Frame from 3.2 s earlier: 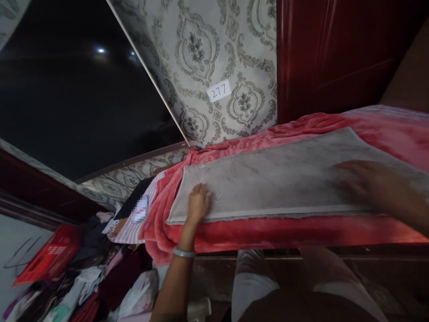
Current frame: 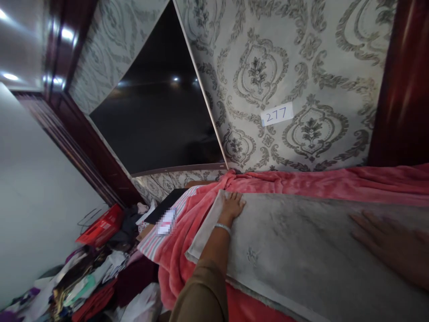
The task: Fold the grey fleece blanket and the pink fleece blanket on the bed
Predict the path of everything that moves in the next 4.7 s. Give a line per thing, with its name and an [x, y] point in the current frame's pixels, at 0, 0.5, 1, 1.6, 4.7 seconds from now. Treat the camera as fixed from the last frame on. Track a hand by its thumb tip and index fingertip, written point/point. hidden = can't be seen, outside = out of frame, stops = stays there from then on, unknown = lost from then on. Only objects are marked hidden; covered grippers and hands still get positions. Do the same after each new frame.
grey fleece blanket: [322, 246] [317, 247] [330, 254] [348, 261] [394, 280]
left hand: [244, 201]/[241, 194] [225, 190]/[224, 190] [221, 189]/[223, 189] [252, 209]/[248, 198] [204, 230]/[203, 236]

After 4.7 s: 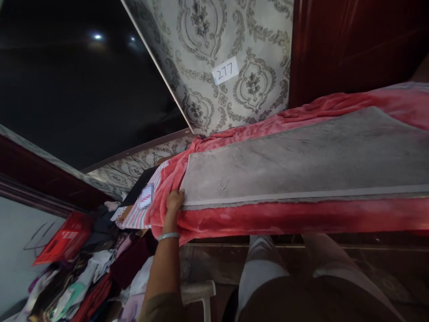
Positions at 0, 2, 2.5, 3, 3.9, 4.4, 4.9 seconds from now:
grey fleece blanket: [295, 167] [293, 164] [295, 165] [276, 164] stops
left hand: [183, 190]/[183, 194] [177, 189]/[179, 194] [178, 193]/[179, 198] [221, 167]/[217, 158] [231, 162]/[227, 156] [207, 160]/[201, 158] [206, 158]/[200, 156]

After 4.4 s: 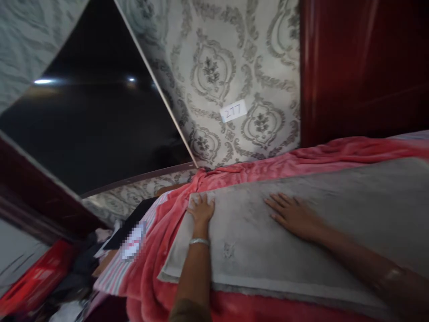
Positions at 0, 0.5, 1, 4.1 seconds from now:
grey fleece blanket: [302, 228] [302, 228] [302, 228] [367, 232]
left hand: [213, 200]/[206, 196] [211, 197]/[205, 193] [212, 196]/[205, 192] [329, 250]/[316, 231]
right hand: [271, 215]/[264, 201] [375, 176]/[371, 166] [366, 193]/[361, 179] [366, 209]/[357, 191]

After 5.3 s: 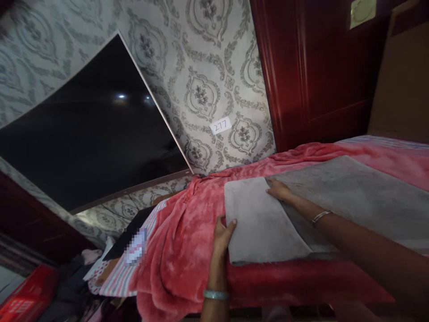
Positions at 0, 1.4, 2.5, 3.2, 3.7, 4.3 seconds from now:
grey fleece blanket: [305, 206] [314, 207] [314, 203] stops
left hand: [237, 219]/[227, 216] [234, 222]/[226, 216] [229, 225]/[232, 213] [267, 186]/[261, 179] [265, 185]/[261, 179] [267, 191]/[261, 182]
right hand: [264, 189]/[265, 181] [283, 226]/[273, 211] [282, 221]/[277, 217] [284, 223]/[274, 216] [284, 222]/[273, 216] [284, 221]/[272, 213]

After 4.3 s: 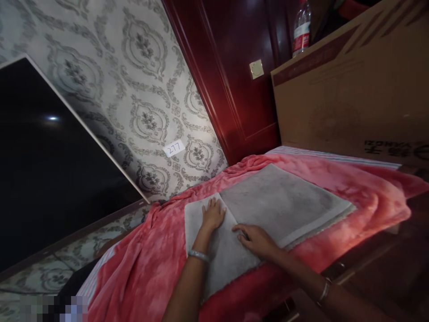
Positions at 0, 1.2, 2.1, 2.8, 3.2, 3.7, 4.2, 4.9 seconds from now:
grey fleece blanket: [258, 213] [254, 211] [231, 232] [227, 232] [225, 235] [225, 234] [221, 237] [221, 237]
left hand: [224, 209]/[219, 201] [226, 214]/[221, 205] [203, 209]/[209, 208] unknown
right hand: [239, 238]/[230, 231] [318, 189]/[327, 198] [231, 267]/[214, 260] [224, 264]/[205, 258] [220, 272]/[203, 267] [215, 281]/[200, 273] [226, 257]/[216, 240] [227, 252]/[217, 240]

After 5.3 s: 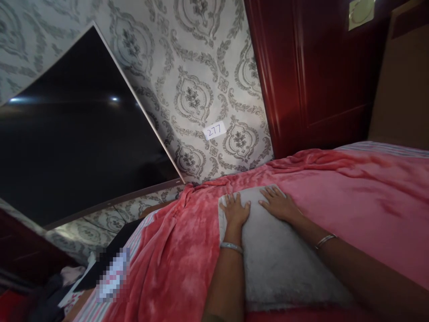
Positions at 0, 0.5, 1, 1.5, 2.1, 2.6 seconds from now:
right hand: [260, 199]/[260, 190] [261, 201]/[262, 192] [270, 229]/[265, 211] [314, 249]/[301, 227] [358, 280]/[316, 241] [339, 246]/[316, 231]

